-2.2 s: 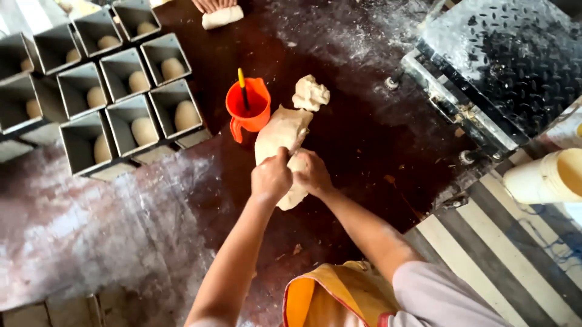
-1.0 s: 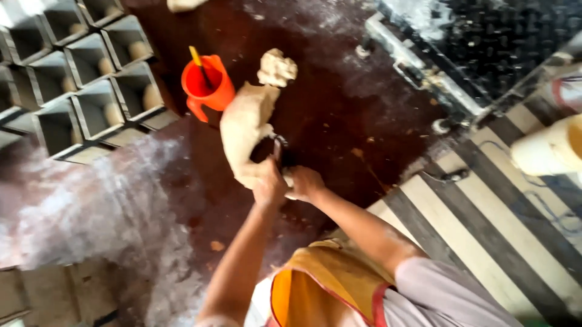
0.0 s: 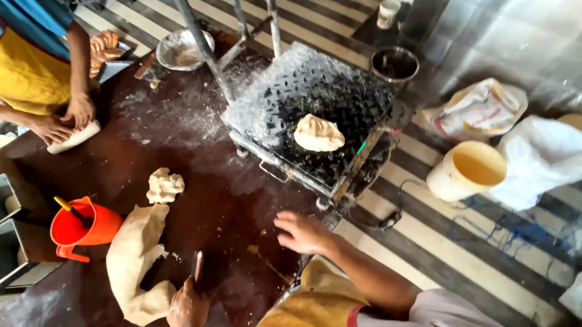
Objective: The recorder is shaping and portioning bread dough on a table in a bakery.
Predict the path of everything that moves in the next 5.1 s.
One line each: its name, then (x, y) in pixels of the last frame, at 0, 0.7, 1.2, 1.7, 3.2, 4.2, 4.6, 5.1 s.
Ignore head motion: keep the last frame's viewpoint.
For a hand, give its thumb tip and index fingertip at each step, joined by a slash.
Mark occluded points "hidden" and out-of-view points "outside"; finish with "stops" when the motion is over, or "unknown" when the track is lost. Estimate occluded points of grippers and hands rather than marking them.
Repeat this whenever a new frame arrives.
dough scraper with wooden handle: (197, 271) (196, 271) (248, 212) (239, 301) (154, 273) (162, 295) (182, 292) (243, 228)
ridged portion of dough: (319, 134) (319, 134) (319, 134) (273, 166) (200, 201) stops
smooth portion of dough: hidden hidden hidden hidden (167, 301) (329, 134) (320, 131) (320, 131)
left hand: (198, 286)/(191, 275) (198, 284)/(191, 278) (250, 230)/(241, 216) (250, 318)/(239, 312) (134, 296)/(134, 284) (156, 310)/(154, 308) (182, 310)/(178, 308) (241, 244)/(230, 232)
right hand: (280, 234)/(277, 218) (302, 231)/(294, 216) (347, 120)/(369, 96) (274, 165)/(266, 146) (156, 316)/(143, 316) (328, 146)/(346, 135) (331, 189)/(329, 183) (315, 204)/(313, 202)

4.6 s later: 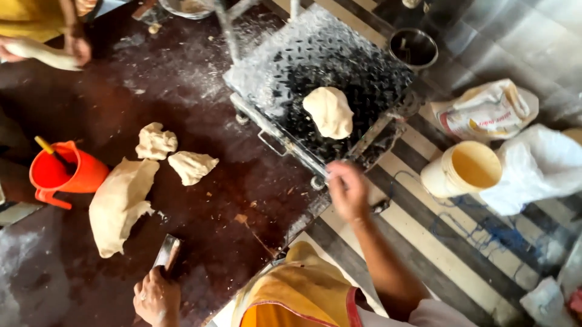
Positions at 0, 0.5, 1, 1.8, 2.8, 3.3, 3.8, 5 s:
dough scraper with wooden handle: (166, 255) (235, 202) (365, 123) (197, 296) (181, 282) (190, 320) (179, 305) (158, 258)
smooth portion of dough: (328, 112) (328, 112) (328, 104) (334, 111) (334, 111) (334, 111) (326, 109) (137, 312)
small scrap of dough: hidden hidden hidden (289, 226) (193, 236) stops
left hand: (164, 273)/(161, 270) (232, 218)/(222, 204) (343, 128)/(346, 117) (206, 306)/(197, 307) (190, 293)/(166, 290) outside (188, 325)/(170, 318) (128, 300)/(134, 289)
right hand: (332, 176)/(331, 169) (313, 189)/(312, 186) (334, 147)/(336, 141) (311, 229)/(296, 220) (224, 247)/(216, 232) (201, 234)/(192, 218) (318, 111)/(323, 97) (170, 290)/(161, 255)

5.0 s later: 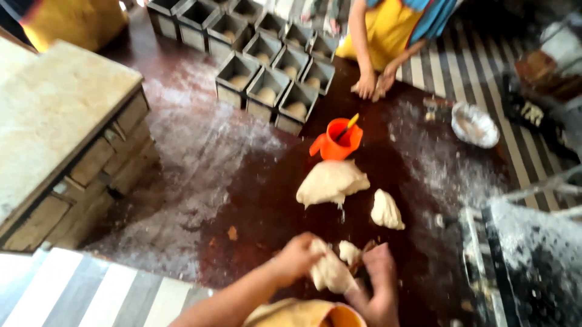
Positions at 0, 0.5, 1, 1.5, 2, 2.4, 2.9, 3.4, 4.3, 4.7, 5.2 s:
dough scraper with wooden handle: (366, 253) (368, 266) stops
smooth portion of dough: (329, 267) (316, 238) (277, 233) (275, 233) (273, 238) (282, 235) (295, 245) (289, 246) (279, 235) (275, 237) (279, 247)
left hand: (325, 252)/(325, 247) (290, 233)/(295, 212) (271, 233)/(273, 218) (274, 225)/(271, 204) (254, 234)/(243, 229) (239, 216)/(238, 209) (293, 242)/(299, 228) (296, 236)/(294, 216) (293, 224)/(291, 209) (268, 217)/(268, 205) (264, 277)/(270, 256)
right hand: (356, 280)/(368, 252) (342, 245)/(344, 231) (281, 236)/(280, 222) (279, 224)/(286, 204) (294, 245)/(301, 241) (324, 248)/(326, 238) (310, 255)/(312, 247) (304, 248)/(307, 242) (256, 238)/(262, 210) (284, 226)/(289, 210) (275, 279)/(276, 259)

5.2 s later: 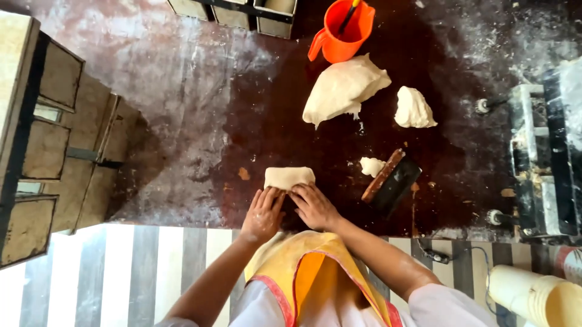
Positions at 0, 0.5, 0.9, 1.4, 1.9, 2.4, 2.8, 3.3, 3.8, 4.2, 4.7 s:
smooth portion of dough: (290, 179) (288, 167) (288, 155) (290, 179) (289, 190) (284, 167) (280, 144) (286, 168) (292, 190) (288, 159) (290, 181)
left hand: (282, 210)/(282, 190) (299, 200)/(290, 170) (295, 189)/(284, 161) (284, 207)/(287, 196) (291, 192)/(288, 172) (284, 165)/(277, 147) (276, 120)/(266, 106) (262, 178)/(247, 167) (263, 196)/(247, 183) (284, 146)/(271, 128) (273, 193)/(259, 182)
right hand: (294, 209)/(290, 190) (290, 208)/(289, 171) (291, 199)/(288, 168) (298, 201)/(292, 193) (295, 192)/(294, 173) (286, 160)/(285, 146) (281, 125)/(287, 103) (321, 165)/(324, 154) (324, 182)/(332, 173) (288, 143)/(293, 123) (323, 178)/(324, 165)

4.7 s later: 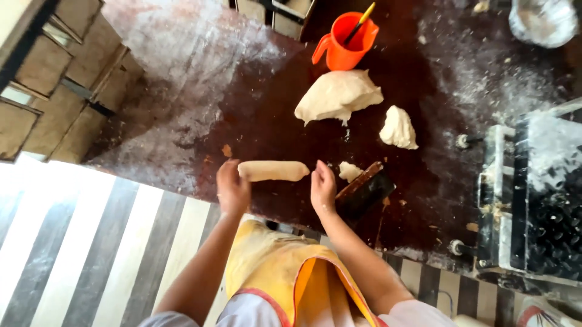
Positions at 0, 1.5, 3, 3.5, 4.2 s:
ridged portion of dough: (398, 128) (398, 128) (398, 128) (390, 124) (298, 182)
smooth portion of dough: (273, 171) outside outside stops
left hand: (253, 173)/(242, 159) outside (244, 149)/(246, 143) (232, 187)/(231, 181) (307, 171)/(304, 169)
right hand: (304, 171)/(308, 160) (296, 157)/(300, 155) (310, 139)/(317, 132) (389, 119)/(405, 122) (332, 156)/(326, 148)

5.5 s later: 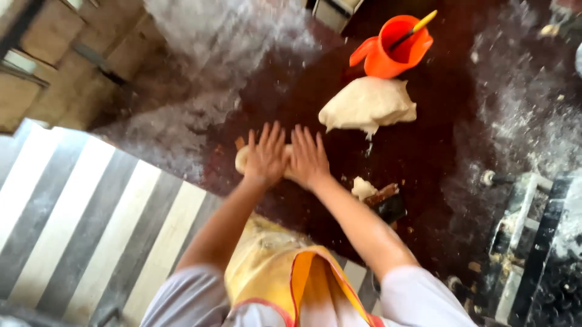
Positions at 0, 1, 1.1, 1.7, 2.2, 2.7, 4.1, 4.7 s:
ridged portion of dough: (277, 161) (277, 185) (272, 190) (288, 197) (271, 184) (281, 186) (279, 195) (287, 180)
left hand: (287, 164)/(282, 140) (226, 172)/(227, 156) (225, 177)/(229, 164) (311, 182)/(309, 158) (253, 148)/(248, 129) (310, 179)/(307, 159) (270, 220)/(276, 202) (286, 219)/(289, 184)
right hand: (284, 166)/(295, 136) (330, 191)/(328, 180) (319, 194)/(317, 187) (314, 199)/(314, 192) (278, 192)/(282, 172) (313, 179)/(307, 154) (284, 218)/(283, 205) (277, 215)/(289, 181)

